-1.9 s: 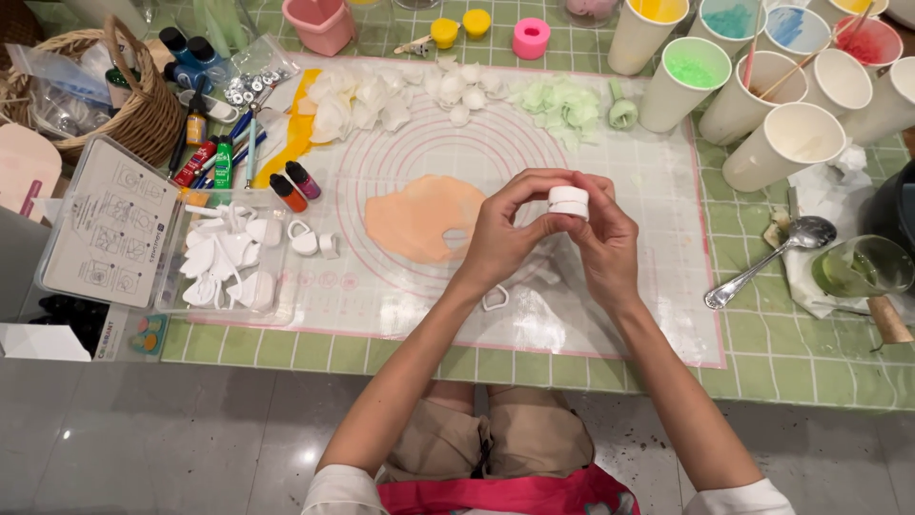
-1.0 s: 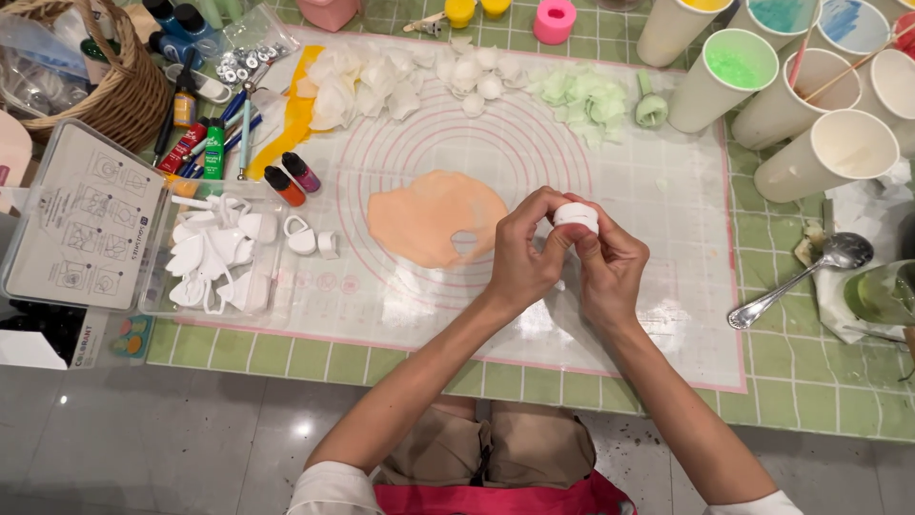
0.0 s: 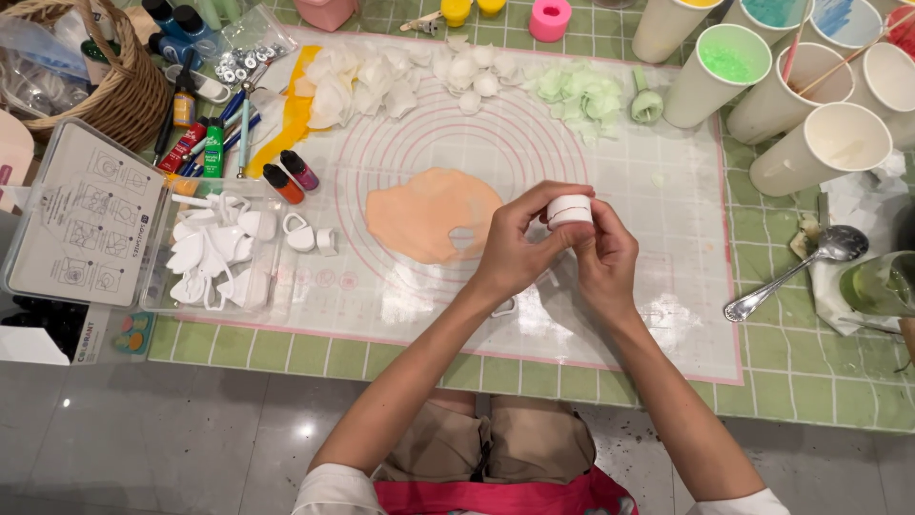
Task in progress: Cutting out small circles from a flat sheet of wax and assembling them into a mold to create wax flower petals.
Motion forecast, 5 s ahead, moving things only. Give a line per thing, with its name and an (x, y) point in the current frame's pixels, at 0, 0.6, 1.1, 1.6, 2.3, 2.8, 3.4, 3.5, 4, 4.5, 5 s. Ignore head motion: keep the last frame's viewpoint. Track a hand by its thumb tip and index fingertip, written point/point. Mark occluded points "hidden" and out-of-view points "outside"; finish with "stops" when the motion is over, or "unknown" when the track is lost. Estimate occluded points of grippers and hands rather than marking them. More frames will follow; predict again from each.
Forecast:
white domed petal mold half: (569, 203) (563, 215) (560, 216) (544, 184) (531, 178) (521, 174) (545, 185) (547, 188) (519, 174) (546, 188) (528, 185)
white concave petal mold half: (569, 217) hidden hidden hidden (560, 203) (566, 198) (572, 196) (569, 201) (565, 198) (564, 203) (566, 192)
left hand: (589, 235)/(586, 193) (579, 224)/(579, 207) (576, 225)/(574, 208) (561, 195)/(549, 163) (546, 192)/(551, 176) (496, 156)/(529, 148) (548, 198)/(541, 177) (552, 199)/(544, 184) (504, 162)/(515, 163) (549, 188)/(540, 183) (519, 168)/(526, 175)
right hand: (575, 224)/(568, 200) (568, 225)/(561, 212) (568, 225)/(561, 210) (578, 204)/(550, 187) (568, 209)/(552, 183) (584, 203)/(563, 174) (565, 211)/(574, 180) (560, 214)/(572, 186) (560, 211)/(566, 179) (553, 218)/(567, 188) (566, 204)/(569, 173)

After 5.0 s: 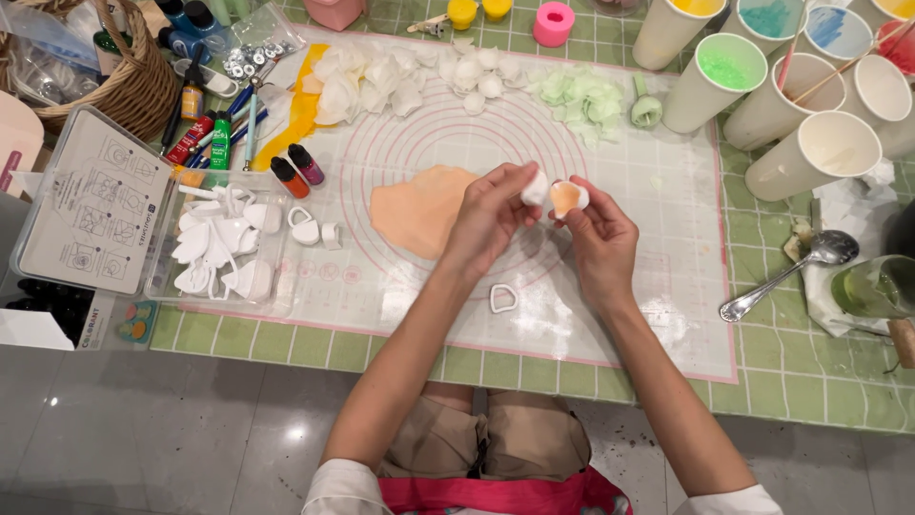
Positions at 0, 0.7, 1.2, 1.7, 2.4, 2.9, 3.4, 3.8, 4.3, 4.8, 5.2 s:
white domed petal mold half: (535, 189) (518, 196) (518, 198) (514, 197) (520, 202) (527, 212) stops
left hand: (526, 172)/(533, 179) (551, 198)/(550, 184) (551, 203)/(551, 192) (550, 204)/(544, 199) (560, 207)/(550, 205) (566, 221)/(565, 199) (567, 222)/(556, 209) (565, 214)/(558, 205) (563, 210)/(557, 207) (570, 224)/(554, 215) (562, 214)/(555, 209)
right hand: (570, 209)/(574, 179) (601, 203)/(569, 183) (586, 207)/(566, 184) (571, 214)/(557, 188) (576, 214)/(557, 195) (595, 203)/(566, 200) (589, 205)/(563, 195) (593, 208)/(565, 193) (584, 215)/(564, 190) (575, 220)/(565, 196) (578, 214)/(569, 189)

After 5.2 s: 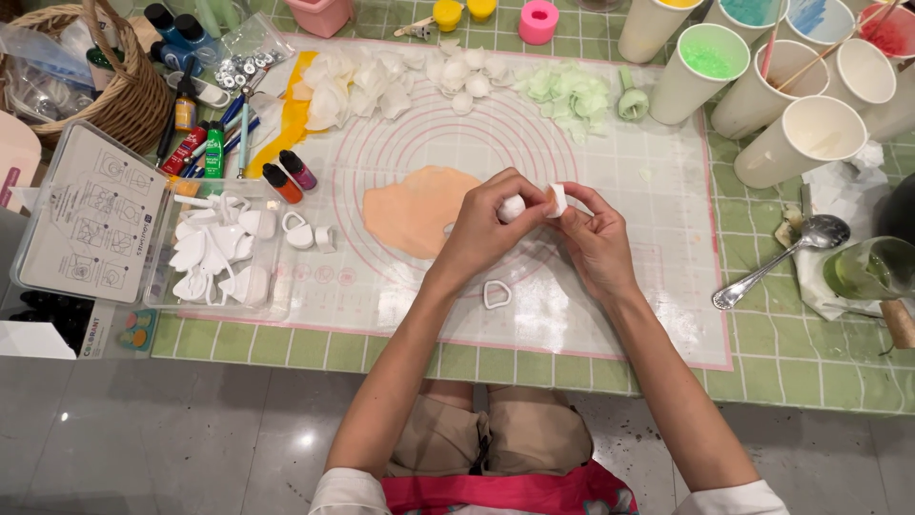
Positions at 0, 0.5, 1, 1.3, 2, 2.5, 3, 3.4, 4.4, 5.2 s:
white domed petal mold half: (510, 209) (482, 182) (475, 172) (479, 176) (504, 197) (518, 213) (516, 211) (515, 210) (497, 200) (505, 203)
white concave petal mold half: (558, 200) (569, 183) (532, 261) (523, 258) stops
peach wax petal: (550, 202) (531, 175) (517, 163) (523, 165) (541, 186) (552, 199) (565, 191) (558, 199) (560, 191) (554, 201)
left hand: (549, 211)/(542, 206) (516, 181)/(515, 184) (496, 163)/(501, 168) (508, 170)/(510, 173) (538, 187)/(538, 187) (551, 206)/(555, 199) (558, 197)/(554, 197) (546, 204)/(544, 205) (536, 188)/(541, 190) (541, 194)/(544, 195)
right hand: (567, 210)/(558, 185) (589, 194)/(574, 162) (529, 246)/(525, 247) (534, 231)/(534, 197) (571, 200)/(552, 190) (565, 203)/(562, 182) (575, 199)/(570, 193) (567, 205)/(563, 199) (568, 203)/(560, 212) (558, 213)/(546, 221)

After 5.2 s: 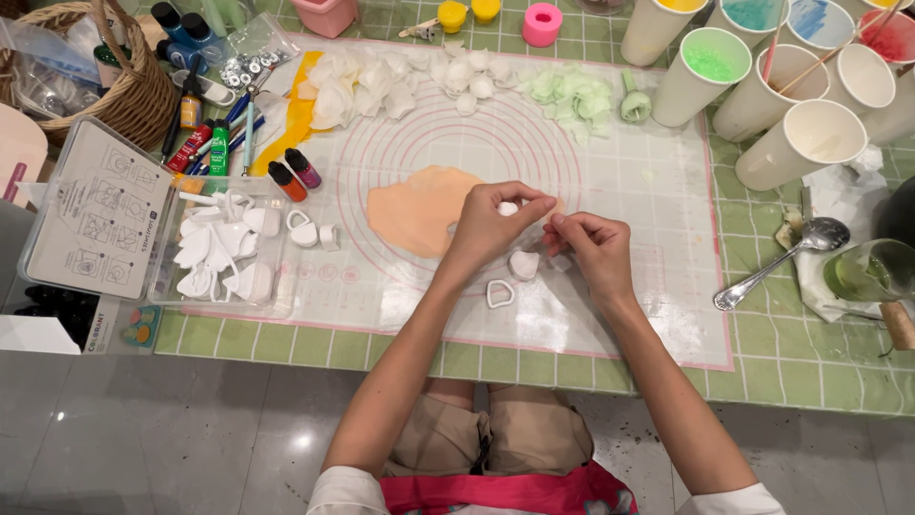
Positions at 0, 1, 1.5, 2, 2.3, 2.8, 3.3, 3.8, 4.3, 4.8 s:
white domed petal mold half: (508, 209) (509, 210) (507, 207) (507, 210) (507, 200) (507, 184) (506, 177) (503, 180) (512, 198) (508, 196)
peach wax petal: (556, 207) (557, 203) (557, 204) (563, 197) (567, 194) (562, 197) (564, 198) (563, 197) (564, 196) (604, 177)
left hand: (544, 200)/(547, 201) (547, 200)/(549, 201) (542, 198)/(546, 196) (545, 206)/(547, 204) (526, 180)/(542, 179) (491, 155)/(524, 152) (506, 186)/(515, 161) (514, 185)/(515, 176) (534, 205)/(539, 182) (531, 202)/(540, 206)
right hand: (560, 220)/(548, 228) (563, 216)/(550, 219) (561, 217)/(550, 220) (568, 212)/(557, 214) (574, 210)/(562, 210) (571, 211)/(559, 215) (571, 212)/(559, 216) (570, 212)/(560, 217) (570, 211)/(559, 212) (611, 192)/(592, 200)

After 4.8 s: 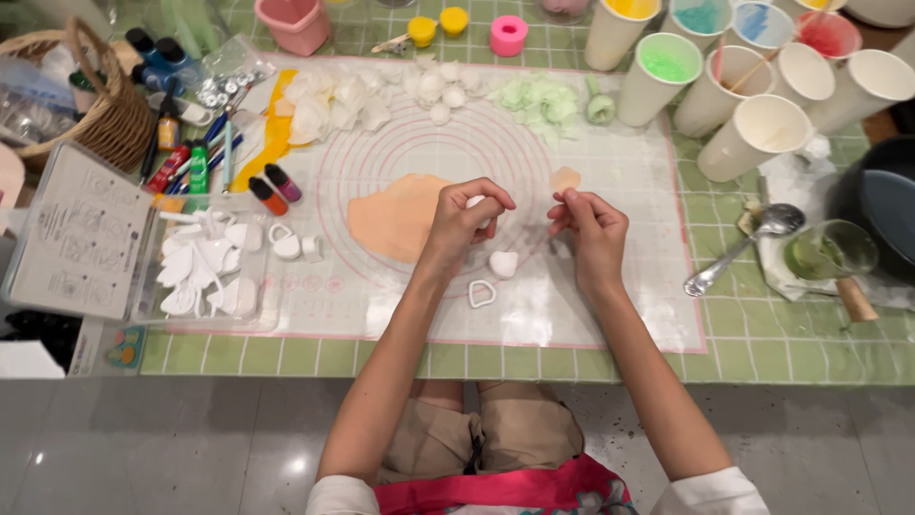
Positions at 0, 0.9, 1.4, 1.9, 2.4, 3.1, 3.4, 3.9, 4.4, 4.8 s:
white domed petal mold half: (475, 202) (708, 254) (419, 275) hidden hidden hidden hidden hidden hidden hidden
peach wax petal: (565, 179) (547, 227) (568, 176) (664, 133) (660, 136) (667, 136) (652, 145) (646, 148) stops
pale green wax flower: (599, 107) (599, 107) (599, 107) (599, 107) (612, 120) (637, 143) (630, 154) stops
left hand: (498, 207)/(506, 209) (711, 230)/(727, 228) (436, 282)/(426, 254) (536, 183)/(539, 174) (584, 120)/(607, 91) (650, 159)/(641, 143) (647, 168)/(627, 147) (649, 173)/(631, 151) stops
right hand: (572, 192)/(556, 201) (555, 234)/(552, 244) (572, 190)/(560, 195) (663, 147)/(652, 148) (657, 150)/(647, 150) (666, 150)/(666, 143) (654, 157)/(662, 139) (644, 162)/(656, 142) stops

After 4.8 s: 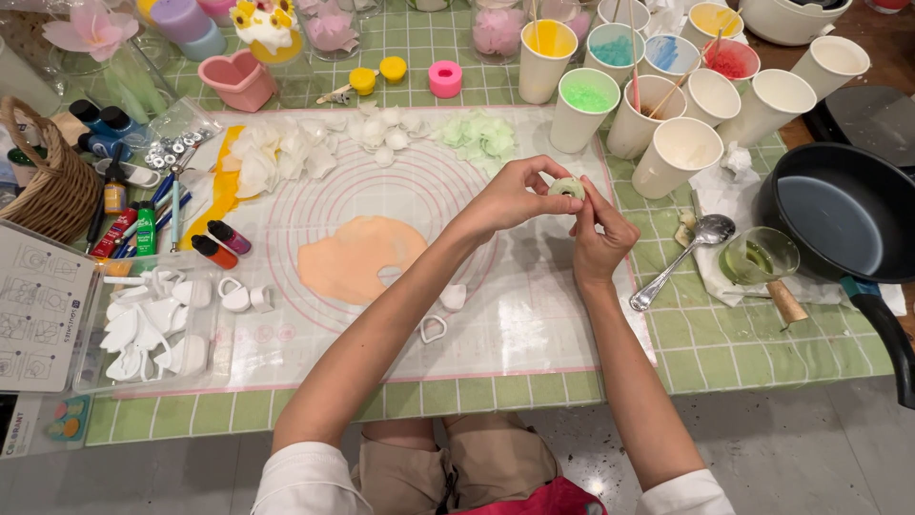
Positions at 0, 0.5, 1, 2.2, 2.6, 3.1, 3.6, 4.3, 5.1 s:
peach wax petal: (579, 184) (578, 187) (571, 188) hidden hidden hidden (564, 182) (556, 190) hidden
pale green wax flower: (566, 190) (562, 191) (557, 191) (549, 190) (552, 193) (556, 194) (550, 193) (541, 195) (536, 199)
left hand: (576, 206)/(567, 182) (572, 208)/(566, 182) (568, 207)/(561, 187) (562, 198)/(560, 190) (559, 220)/(556, 185) (567, 221)/(557, 185) (555, 220)/(552, 186) (537, 219)/(550, 181) (536, 228)/(547, 189)
right hand: (581, 195)/(587, 176) (574, 202)/(577, 176) (567, 202)/(570, 186) (572, 200)/(567, 174) (577, 198)/(557, 178) (582, 198)/(561, 173) (568, 201)/(558, 175) (556, 210)/(553, 178) (549, 213)/(545, 181)

